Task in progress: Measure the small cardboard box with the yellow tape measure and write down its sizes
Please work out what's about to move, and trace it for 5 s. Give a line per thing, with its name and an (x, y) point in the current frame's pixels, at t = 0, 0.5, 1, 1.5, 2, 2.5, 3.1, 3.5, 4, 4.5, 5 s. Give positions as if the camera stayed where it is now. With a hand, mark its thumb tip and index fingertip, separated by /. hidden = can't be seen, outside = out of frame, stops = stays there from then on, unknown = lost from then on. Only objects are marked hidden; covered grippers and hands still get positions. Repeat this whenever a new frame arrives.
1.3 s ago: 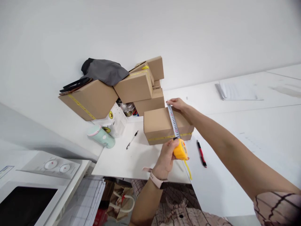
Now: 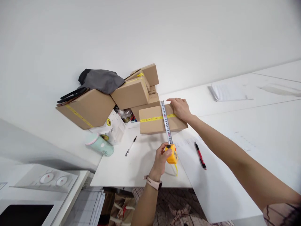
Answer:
small cardboard box with yellow tape: (162, 119) (162, 119) (162, 119) (155, 129) stops
yellow tape measure: (172, 154) (174, 159) (173, 160) (171, 178) (190, 202) (189, 194) (156, 157) (153, 157) stops
red and black pen: (200, 156) (200, 156) (200, 156) (200, 156) (200, 156) (200, 156) (200, 154) (208, 139) (189, 141) stops
left hand: (173, 151)/(173, 146) (176, 155)/(175, 150) (175, 158)/(174, 152) (176, 183)/(172, 164) (198, 217)/(193, 189) (197, 211)/(180, 171) (158, 161)/(156, 149) (182, 164)/(181, 156) (188, 164)/(184, 154) stops
right hand: (174, 104)/(167, 101) (171, 106)/(163, 105) (171, 105)/(164, 104) (171, 132)/(167, 128) (224, 129)/(207, 126) (208, 150)/(206, 155) (198, 148)/(195, 144) (197, 138)/(199, 143) (179, 142)/(182, 144) (179, 143)/(185, 147) (179, 143)/(185, 147)

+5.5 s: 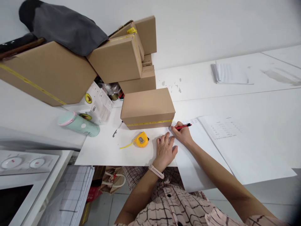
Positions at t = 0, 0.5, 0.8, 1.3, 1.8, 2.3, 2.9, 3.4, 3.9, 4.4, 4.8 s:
yellow tape measure: (142, 139) (142, 139) (142, 139) (142, 139) (142, 139) (143, 139) (153, 147) (113, 107) (114, 107) (112, 107) (151, 151)
red and black pen: (181, 126) (181, 126) (182, 126) (182, 126) (186, 127) (185, 139) (184, 147) stops
left hand: (176, 146)/(174, 137) (176, 146)/(174, 137) (176, 146)/(174, 137) (176, 146)/(174, 137) (175, 145)/(174, 138) (146, 143)/(140, 133) (153, 151)/(149, 136) (106, 100)/(110, 103) (110, 99)/(111, 102) (110, 103)/(111, 102) (150, 153)/(151, 139)
right hand: (171, 126)/(176, 130) (172, 126)/(177, 130) (172, 126)/(177, 130) (173, 126)/(177, 129) (176, 125)/(179, 128) (189, 136)/(181, 131) (172, 138)/(173, 145) (174, 98)/(175, 105) (168, 98)/(170, 104) (169, 98)/(173, 102) (154, 96)/(157, 99)

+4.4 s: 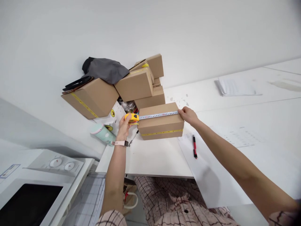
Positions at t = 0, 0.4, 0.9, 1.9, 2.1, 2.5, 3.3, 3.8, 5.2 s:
small cardboard box with yellow tape: (161, 121) (161, 121) (161, 121) (161, 121) (161, 121) (161, 121) (162, 119) (169, 118) (167, 113)
yellow tape measure: (132, 118) (166, 155) (164, 128) (166, 134) (166, 134) (165, 134) (141, 135) (143, 127) (177, 142)
left hand: (132, 114)/(131, 114) (165, 154)/(165, 144) (158, 119)/(166, 124) (161, 125)/(166, 128) (162, 127)/(166, 130) (163, 127)/(166, 129) (142, 132)/(139, 128) (144, 125)/(143, 122) (179, 142)/(175, 134)
right hand: (178, 110)/(182, 113) (165, 108)/(168, 111) (162, 102)/(159, 104) (161, 105)/(160, 104) (162, 105)/(160, 104) (161, 105)/(160, 105) (179, 120)/(180, 111) (183, 96)/(183, 100) (174, 98)/(168, 95)

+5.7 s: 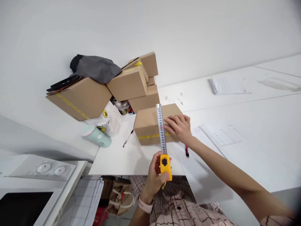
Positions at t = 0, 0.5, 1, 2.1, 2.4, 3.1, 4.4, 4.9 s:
small cardboard box with yellow tape: (159, 124) (155, 117) stops
yellow tape measure: (166, 166) (181, 182) (172, 148) (165, 136) stops
red and black pen: (187, 149) (187, 149) (187, 144) (193, 132) (189, 132) stops
left hand: (170, 174)/(164, 154) (188, 199)/(175, 159) (177, 156)/(172, 139) (195, 163)/(187, 145) stops
right hand: (166, 125)/(165, 120) (199, 139)/(194, 141) (185, 145)/(188, 136) (191, 128)/(186, 130) (180, 130)/(181, 132) (181, 135)/(184, 137) stops

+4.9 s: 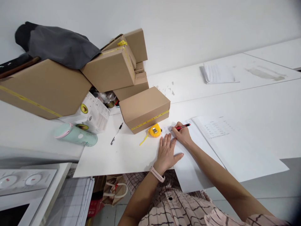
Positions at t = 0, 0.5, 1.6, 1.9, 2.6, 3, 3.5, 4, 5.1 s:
yellow tape measure: (155, 131) (155, 131) (159, 132) (160, 135) (109, 119) (112, 116) (113, 118) (160, 137) (154, 132)
red and black pen: (180, 127) (180, 127) (178, 137) (175, 136) stops
left hand: (183, 154)/(176, 139) (183, 154)/(175, 138) (164, 135)/(155, 123) (164, 139)/(155, 124) (106, 113)/(108, 115) (110, 110)/(112, 113) (115, 117)/(115, 114) (156, 131)/(162, 131) (149, 124)/(156, 126)
right hand: (173, 128)/(176, 130) (173, 128)/(176, 130) (178, 128)/(172, 126) (166, 127)/(168, 133) (163, 90)/(165, 94) (159, 94)/(164, 99) (161, 90)/(163, 96) (152, 86)/(151, 89) (138, 95)/(139, 94)

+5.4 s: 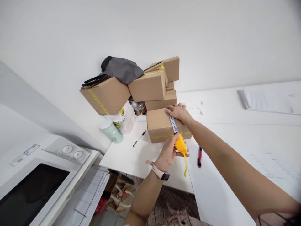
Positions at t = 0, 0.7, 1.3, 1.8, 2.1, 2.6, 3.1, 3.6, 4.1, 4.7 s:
yellow tape measure: (181, 144) (148, 137) (148, 129) (184, 164) (185, 168) (187, 169) (173, 172) (179, 193) (181, 170) (171, 152)
left hand: (179, 134)/(183, 138) (150, 134)/(147, 131) (149, 127)/(148, 122) (186, 160)/(183, 154) (188, 164)/(185, 158) (192, 169)/(187, 159) (177, 175)/(172, 158) (184, 207)/(182, 181) (187, 179)/(175, 152) (172, 158)/(172, 145)
right hand: (166, 109)/(168, 107) (191, 121)/(190, 114) (190, 104)/(191, 108) (189, 108)/(179, 101) (186, 107)/(176, 103) (185, 108)/(176, 105) (179, 118)/(181, 111) (218, 126)/(203, 126) (200, 151)/(201, 153) (210, 152)/(201, 147)

